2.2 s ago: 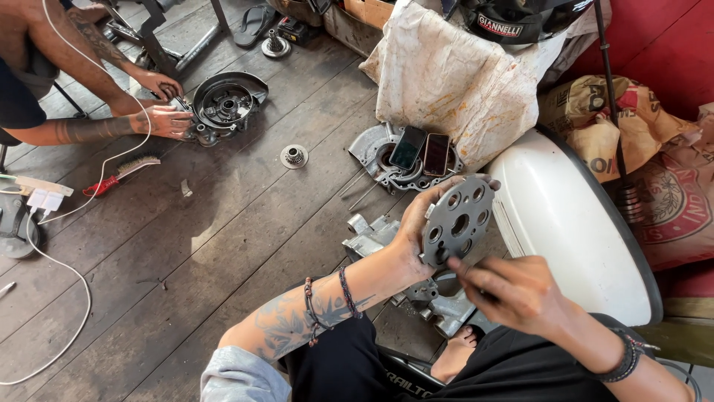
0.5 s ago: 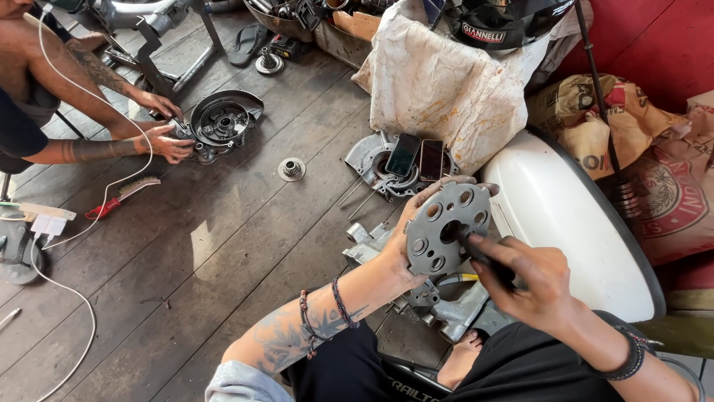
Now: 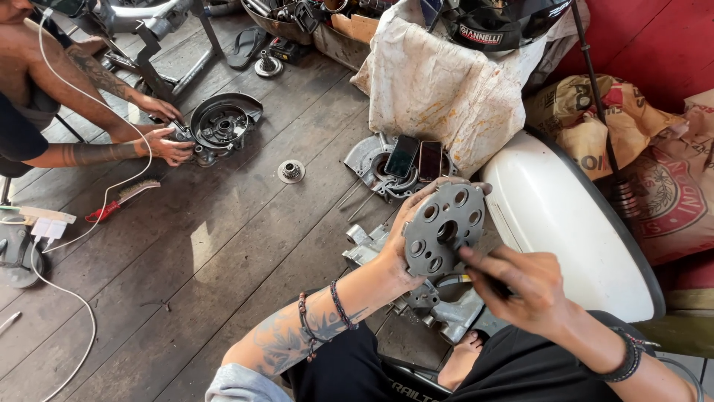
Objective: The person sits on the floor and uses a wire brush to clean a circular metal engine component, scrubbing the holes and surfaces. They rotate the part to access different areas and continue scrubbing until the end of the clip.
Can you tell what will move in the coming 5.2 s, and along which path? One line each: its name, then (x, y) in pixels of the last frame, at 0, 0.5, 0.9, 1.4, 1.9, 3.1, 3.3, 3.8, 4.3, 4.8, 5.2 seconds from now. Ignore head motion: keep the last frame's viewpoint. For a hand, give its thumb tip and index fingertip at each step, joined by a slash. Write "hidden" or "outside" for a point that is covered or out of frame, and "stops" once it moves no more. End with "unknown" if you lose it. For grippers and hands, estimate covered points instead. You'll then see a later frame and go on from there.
long dark scrubbing tool: (486, 271) (482, 280) (484, 279) (490, 267) (490, 268) (490, 261) (480, 277) (491, 264) (494, 257) (493, 256) (498, 249)
left hand: (445, 209)/(471, 186) (446, 199)/(462, 185) (446, 201)/(465, 189) (444, 200)/(464, 187) (446, 201)/(465, 189) (461, 212)/(471, 188) (465, 224)/(476, 187) (466, 220)/(483, 190) (466, 222)/(481, 192) (442, 208)/(469, 191) (439, 208)/(461, 192)
right hand: (473, 267)/(465, 251) (467, 270)/(459, 261) (470, 269)/(460, 252) (476, 257)/(470, 239) (474, 258)/(467, 241) (475, 257)/(467, 236) (468, 267)/(454, 255) (478, 261)/(472, 238) (479, 250)/(473, 230) (478, 246)/(480, 216) (490, 231)/(492, 200)

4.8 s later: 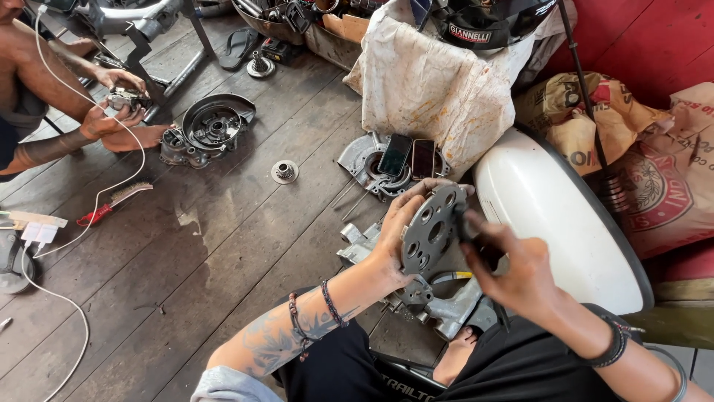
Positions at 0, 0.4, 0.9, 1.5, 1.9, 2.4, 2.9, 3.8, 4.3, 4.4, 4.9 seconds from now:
round metal plate with holes: (434, 230) (436, 232) (403, 198) (421, 210) (451, 248) (447, 249) (442, 249) (438, 247) (435, 250) stops
long dark scrubbing tool: (484, 252) (488, 245) (513, 216) (514, 214) (511, 216) (515, 221) (518, 223) (508, 228) (516, 223) (495, 240) (516, 230)
left hand: (433, 206)/(459, 188) (430, 206)/(452, 190) (398, 176)/(419, 163) (412, 176)/(443, 167) (460, 217)/(475, 204) (454, 219)/(469, 207) (467, 245)/(465, 232) (460, 227)/(472, 215) (455, 224)/(465, 216) stops
right hand: (470, 243)/(471, 213) (481, 228)/(482, 197) (504, 211)/(519, 189) (490, 218)/(489, 202) (476, 220)/(486, 204) (467, 230)/(479, 218) (458, 242)/(468, 229) (444, 253)/(457, 241) (462, 242)/(472, 227) (437, 263)/(445, 251) (458, 247)/(467, 234)

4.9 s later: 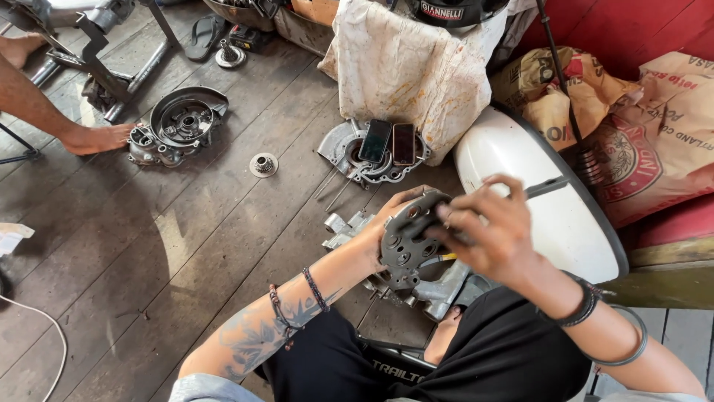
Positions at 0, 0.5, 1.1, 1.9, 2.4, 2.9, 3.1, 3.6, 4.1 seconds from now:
round metal plate with holes: (414, 234) (413, 228) (394, 205) (390, 199) (393, 207) (389, 208) (399, 217) stops
long dark scrubbing tool: (489, 205) (474, 212) (475, 221) (461, 233) (442, 229) (436, 237) (436, 232) (431, 240) (430, 235)
left hand: (430, 206)/(440, 196) (424, 200)/(435, 203) (392, 178)/(430, 171) (382, 168)/(410, 165) (383, 167)/(385, 162) (385, 178)/(384, 162) (397, 187)/(398, 175) (385, 183)/(387, 171) (395, 179)/(398, 171)
right hand: (433, 227)/(441, 213) (422, 235)/(431, 224) (427, 234)/(438, 223) (423, 233)/(433, 232) (418, 230)/(426, 225) (414, 239)/(422, 235) (418, 237)/(425, 234) (411, 244)/(421, 240) (415, 239)/(424, 236)

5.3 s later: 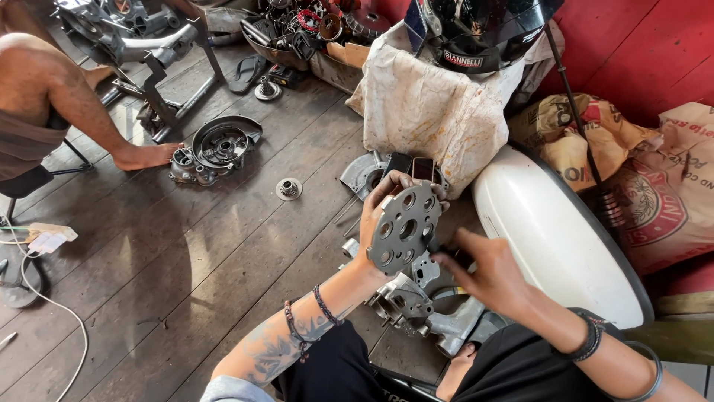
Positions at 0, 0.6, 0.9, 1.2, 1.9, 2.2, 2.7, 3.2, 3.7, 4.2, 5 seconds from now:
round metal plate with holes: (405, 229) (406, 229) (409, 234) (409, 234) (416, 237) (413, 238) (417, 238) (424, 244) (422, 243) (430, 252) (428, 225)
long dark scrubbing tool: (460, 256) (477, 241) (482, 246) (480, 247) (471, 256) (471, 253) (499, 223) (485, 229) (468, 253) (526, 214) (517, 181)
left hand: (405, 198)/(407, 190) (409, 201)/(415, 195) (413, 206)/(418, 198) (410, 202)/(417, 196) (432, 207)/(435, 201) (439, 217)/(436, 203) (427, 203)/(435, 205) (430, 212)/(439, 213) (433, 206)/(426, 214) (437, 198)/(450, 231) (427, 167)/(434, 195)
right hand: (436, 260)/(448, 255) (457, 243)/(468, 235) (462, 243)/(470, 239) (460, 244)/(466, 242) (448, 255)/(457, 252) (448, 251)/(458, 245) (476, 221)/(486, 219) (465, 227)/(474, 227) (448, 248)/(462, 245) (481, 224)/(486, 214) (457, 201)/(484, 178)

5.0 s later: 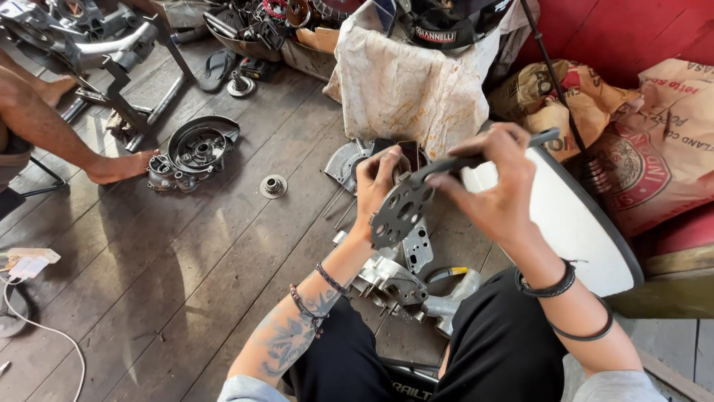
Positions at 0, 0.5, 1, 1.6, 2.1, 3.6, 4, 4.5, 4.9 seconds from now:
round metal plate with holes: (403, 209) (400, 209) (405, 216) (416, 220) (454, 233) (457, 238) (444, 239) (461, 247) (464, 248)
long dark scrubbing tool: (485, 155) (445, 193) (473, 178) (487, 168) (491, 240) (540, 258) (532, 241) (494, 288) (480, 289)
left hand: (396, 150)/(406, 177) (397, 153)/(405, 178) (402, 155)/(409, 183) (413, 163)/(422, 194) (440, 181)/(455, 178) (471, 285)/(462, 187) (429, 266)/(471, 193) (450, 278)/(484, 214) (454, 268)/(485, 210)
right hand: (427, 181)/(452, 155) (386, 235)/(408, 211) (405, 226)/(429, 199) (438, 185)/(462, 166) (437, 281)/(471, 212) (501, 267)/(516, 249) (496, 261)/(517, 233) (468, 284)/(483, 262) (466, 294)/(474, 276)

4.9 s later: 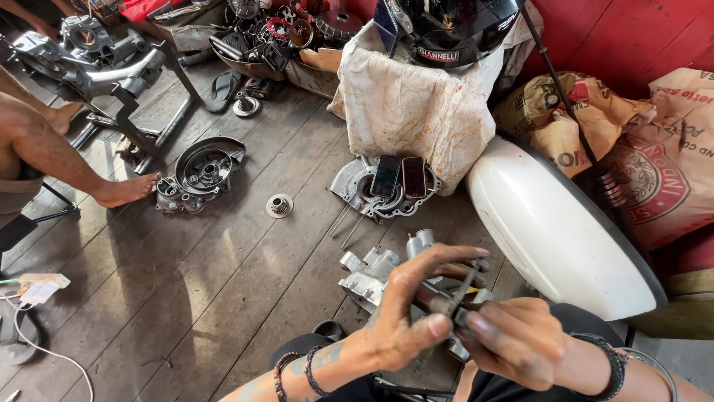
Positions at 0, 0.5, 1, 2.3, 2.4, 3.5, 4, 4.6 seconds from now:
round metal plate with holes: (457, 297) (433, 299) (454, 305) (435, 304) (433, 302) (431, 283) (420, 283) (411, 277)
long dark scrubbing tool: (480, 328) (462, 313) (497, 320) (462, 328) (462, 328) (457, 322) (457, 318) (454, 313)
left hand: (445, 325)/(480, 252) (421, 295)/(466, 246) (450, 310)/(482, 269) (428, 307)/(467, 246) (427, 303)/(464, 245) (417, 264)/(460, 229) (398, 275)/(445, 221) (380, 268)/(430, 214)
right hand: (466, 332)/(472, 317) (446, 320)/(453, 306) (472, 314)/(493, 294) (445, 332)/(441, 310) (442, 331)/(442, 309) (442, 326)/(440, 302) (445, 313)/(459, 299) (439, 314)/(456, 297)

